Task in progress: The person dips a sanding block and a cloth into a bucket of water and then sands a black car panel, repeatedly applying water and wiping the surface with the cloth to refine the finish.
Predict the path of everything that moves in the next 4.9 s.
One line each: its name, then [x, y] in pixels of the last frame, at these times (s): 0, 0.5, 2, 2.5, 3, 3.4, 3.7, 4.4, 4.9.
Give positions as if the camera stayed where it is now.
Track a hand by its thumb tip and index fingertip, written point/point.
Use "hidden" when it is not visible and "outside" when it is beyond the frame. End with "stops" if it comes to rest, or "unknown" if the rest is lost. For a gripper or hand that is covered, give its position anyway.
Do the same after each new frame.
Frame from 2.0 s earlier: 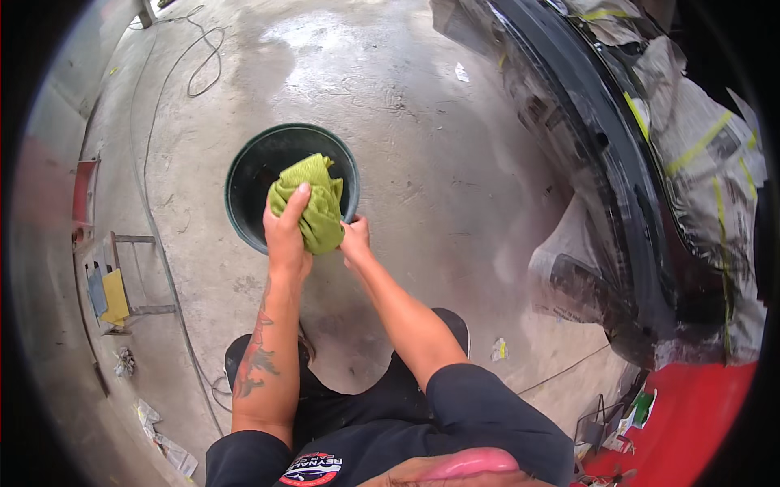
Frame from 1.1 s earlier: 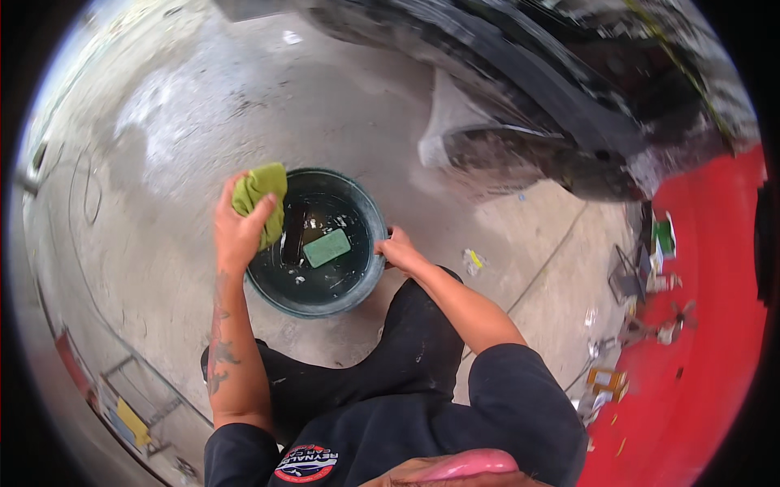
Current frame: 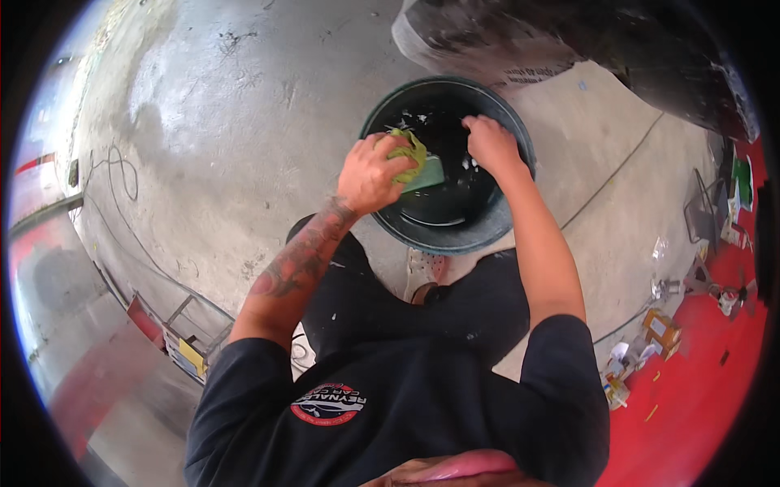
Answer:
yellow-green cloth: [407, 156] [412, 158] [414, 163] [406, 180] [401, 184] [406, 182] [407, 175] [377, 158] [407, 180]
folded gray sandpaper with yellow backing: hidden hidden hidden [464, 136] [453, 148] [448, 137] [452, 134] [427, 160] [474, 136]
left hand: [400, 173]/[413, 159] [407, 172]/[414, 157] [412, 169]/[413, 152] [426, 165]/[414, 150] [426, 167]/[428, 125] [404, 135]/[397, 141] [407, 131]/[394, 138] [408, 195]/[411, 162] [414, 182]/[423, 157]
right hand: [472, 128]/[467, 114] [428, 175]/[431, 168] [427, 173]/[438, 127] [470, 127]/[474, 114] [451, 122]/[462, 129] [479, 98]/[468, 122] [483, 95]/[469, 114] [424, 174]/[445, 159] [481, 139]/[491, 115]

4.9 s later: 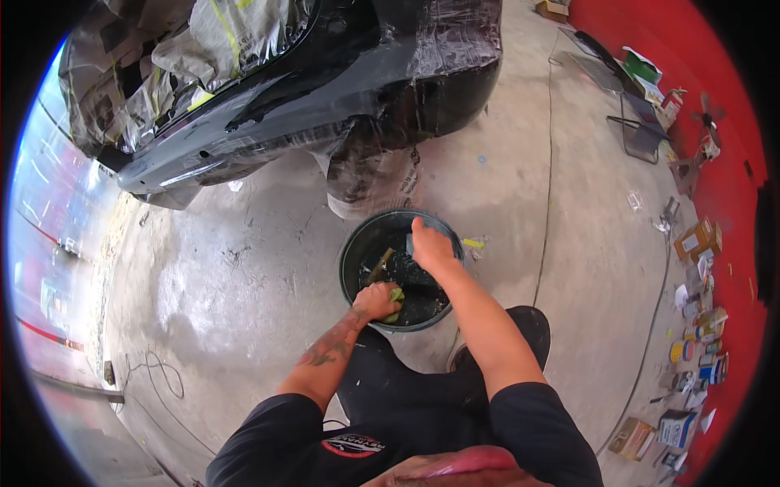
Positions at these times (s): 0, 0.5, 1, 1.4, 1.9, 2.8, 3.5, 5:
yellow-green cloth: [394, 304] [387, 289] [438, 34] [427, 58] [418, 58] [457, 38] [440, 32] [410, 49]
folded gray sandpaper with yellow backing: [414, 246] [455, 247] [504, 195] [520, 149] [464, 83] [463, 97] [447, 120] [418, 118]
left hand: [398, 303]/[396, 284] [391, 279]/[388, 273] [436, 47]/[455, 17] [425, 58]/[443, 45] [427, 50]/[443, 39] [468, 39]/[481, 33] [447, 40]/[462, 28] [425, 50]/[432, 44]
right hand: [419, 244]/[416, 226] [456, 255]/[459, 240] [500, 197]/[502, 197] [511, 148]/[516, 142] [440, 65]/[488, 59] [421, 86]/[466, 83] [419, 113]/[462, 112] [375, 108]/[428, 97]

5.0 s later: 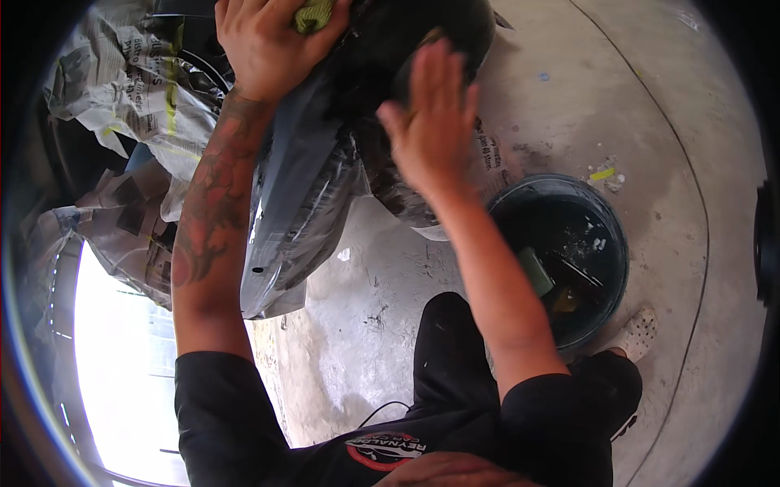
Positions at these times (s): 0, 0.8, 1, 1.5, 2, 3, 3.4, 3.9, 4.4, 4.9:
yellow-green cloth: [313, 13] [317, 2] [317, 1] outside outside outside [308, 2] hidden hidden hidden
folded gray sandpaper with yellow backing: [424, 75] [361, 71] [369, 63] [373, 60] [382, 56] [457, 41] [396, 100] [387, 107] [391, 72] [338, 118]
right hand: [367, 105]/[409, 44] [318, 115]/[324, 51] [314, 106]/[339, 32] [319, 95]/[352, 22] [331, 83]/[375, 13] [411, 50]/[459, 15] [360, 125]/[393, 63] [343, 170]/[340, 109] [325, 119]/[350, 49] [310, 144]/[318, 76]

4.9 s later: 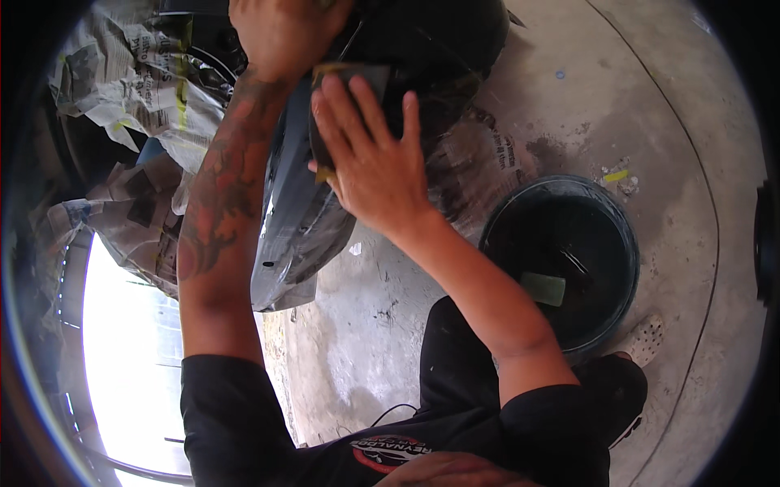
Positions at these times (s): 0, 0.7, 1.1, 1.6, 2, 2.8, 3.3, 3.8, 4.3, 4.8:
folded gray sandpaper with yellow backing: [349, 116] [427, 9] outside [451, 20] [477, 9] [471, 55] [478, 49] [474, 52] [363, 131] [459, 95]
right hand: [321, 141]/[328, 73] [369, 21]/outside [366, 12]/outside [373, 31]/outside [435, 8]/outside [421, 59]/[468, 22] [438, 47]/[484, 23] [439, 50]/[485, 25] [336, 156]/[367, 89] [406, 110]/[444, 60]

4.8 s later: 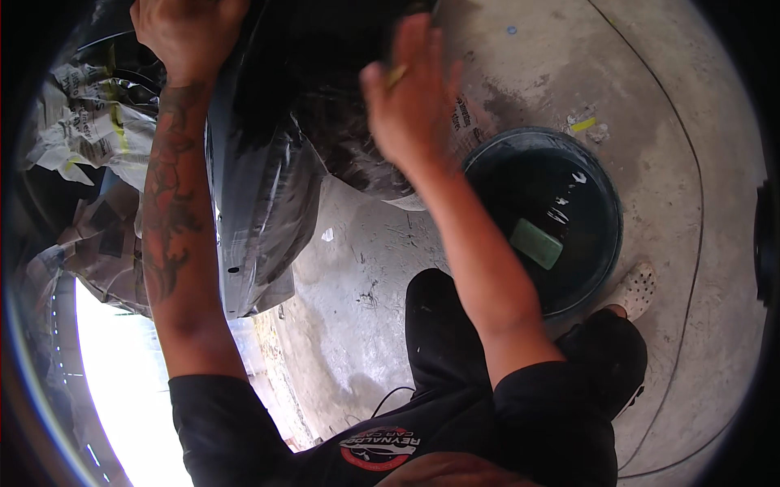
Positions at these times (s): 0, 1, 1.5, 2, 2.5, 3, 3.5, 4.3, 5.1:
folded gray sandpaper with yellow backing: [402, 57] [309, 121] [302, 126] [280, 94] [297, 67] [299, 57] [358, 29] hidden outside
right hand: [346, 82]/[382, 23] [294, 169]/[280, 98] [290, 180]/[268, 109] [280, 143]/[257, 76] [276, 107]/[276, 28] [275, 104]/[279, 25] [300, 59]/outside outside [317, 12]/outside

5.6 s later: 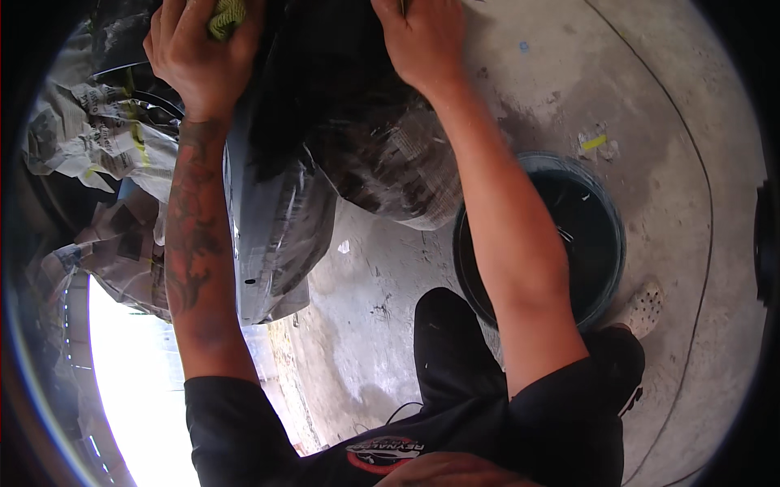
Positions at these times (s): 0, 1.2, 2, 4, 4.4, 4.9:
yellow-green cloth: [227, 17] [218, 32] hidden hidden hidden hidden
folded gray sandpaper with yellow backing: [407, 7] [370, 91] [300, 171] [332, 91] [286, 145] [301, 141]
right hand: [357, 7]/outside [344, 111]/[376, 52] [317, 197]/[271, 166] [296, 150]/[288, 71] [286, 207]/[250, 138] [303, 186]/[274, 129]

